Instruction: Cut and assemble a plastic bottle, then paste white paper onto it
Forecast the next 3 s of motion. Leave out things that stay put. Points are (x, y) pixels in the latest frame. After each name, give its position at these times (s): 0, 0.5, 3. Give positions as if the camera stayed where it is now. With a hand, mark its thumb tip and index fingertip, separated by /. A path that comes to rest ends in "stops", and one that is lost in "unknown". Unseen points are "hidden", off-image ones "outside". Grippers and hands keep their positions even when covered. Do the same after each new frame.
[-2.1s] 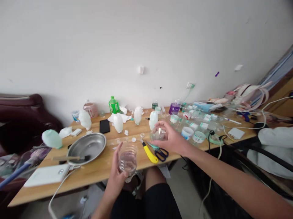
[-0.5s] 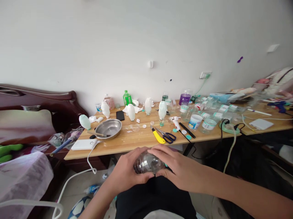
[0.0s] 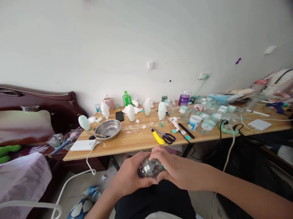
ribbed clear cut bottle section: (145, 168) (148, 165) (130, 132)
left hand: (159, 183)/(155, 156) (160, 178)/(156, 153) (128, 135)/(130, 126)
right hand: (159, 176)/(150, 163) (159, 166)/(152, 159) (143, 118)/(144, 114)

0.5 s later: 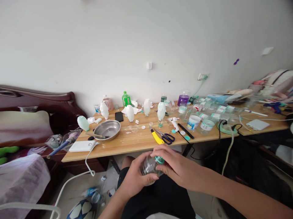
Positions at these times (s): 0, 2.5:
ribbed clear cut bottle section: (147, 167) (130, 133)
left hand: (160, 180)/(156, 154) (128, 137)/(130, 127)
right hand: (159, 168)/(151, 160) (143, 119)/(144, 115)

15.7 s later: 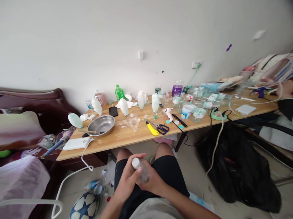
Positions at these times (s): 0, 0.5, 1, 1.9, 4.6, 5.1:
white bottle cap: (136, 163) (134, 168) (134, 167) hidden (119, 135) (119, 135)
left hand: (140, 167)/(142, 160) (140, 167)/(136, 164) (143, 165)/(134, 165) (138, 161)/(140, 154) unknown

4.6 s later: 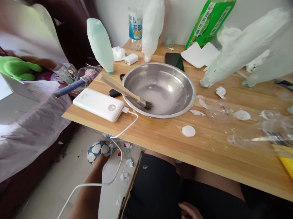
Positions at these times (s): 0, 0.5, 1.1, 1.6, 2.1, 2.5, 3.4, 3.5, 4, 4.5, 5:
ribbed clear cut bottle section: (268, 135) (268, 135) (268, 135) (268, 135) (268, 135) outside (289, 79) outside outside stops
whole clear plastic bottle: hidden hidden hidden (181, 209) (214, 199) (228, 191) (250, 160) (251, 158) (244, 153) (262, 167) (257, 162)
yellow utility knife: (285, 157) (285, 157) (285, 157) (285, 157) (285, 157) (285, 157) (285, 157) (285, 157) outside outside outside

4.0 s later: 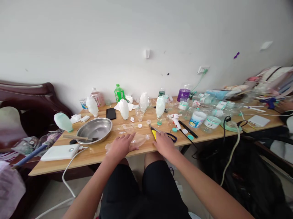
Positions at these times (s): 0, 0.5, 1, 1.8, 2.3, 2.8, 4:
yellow utility knife: (155, 134) (161, 149) (154, 162) (147, 153) (147, 155) stops
left hand: (137, 147)/(134, 133) (134, 150)/(132, 133) (135, 150)/(132, 139) (138, 147)/(134, 138) (139, 151)/(135, 138) (139, 151)/(134, 140) (139, 152)/(133, 140)
right hand: (155, 142)/(156, 137) (166, 158)/(162, 144) (154, 168)/(150, 158) (151, 163)/(147, 150) (151, 164)/(147, 150) stops

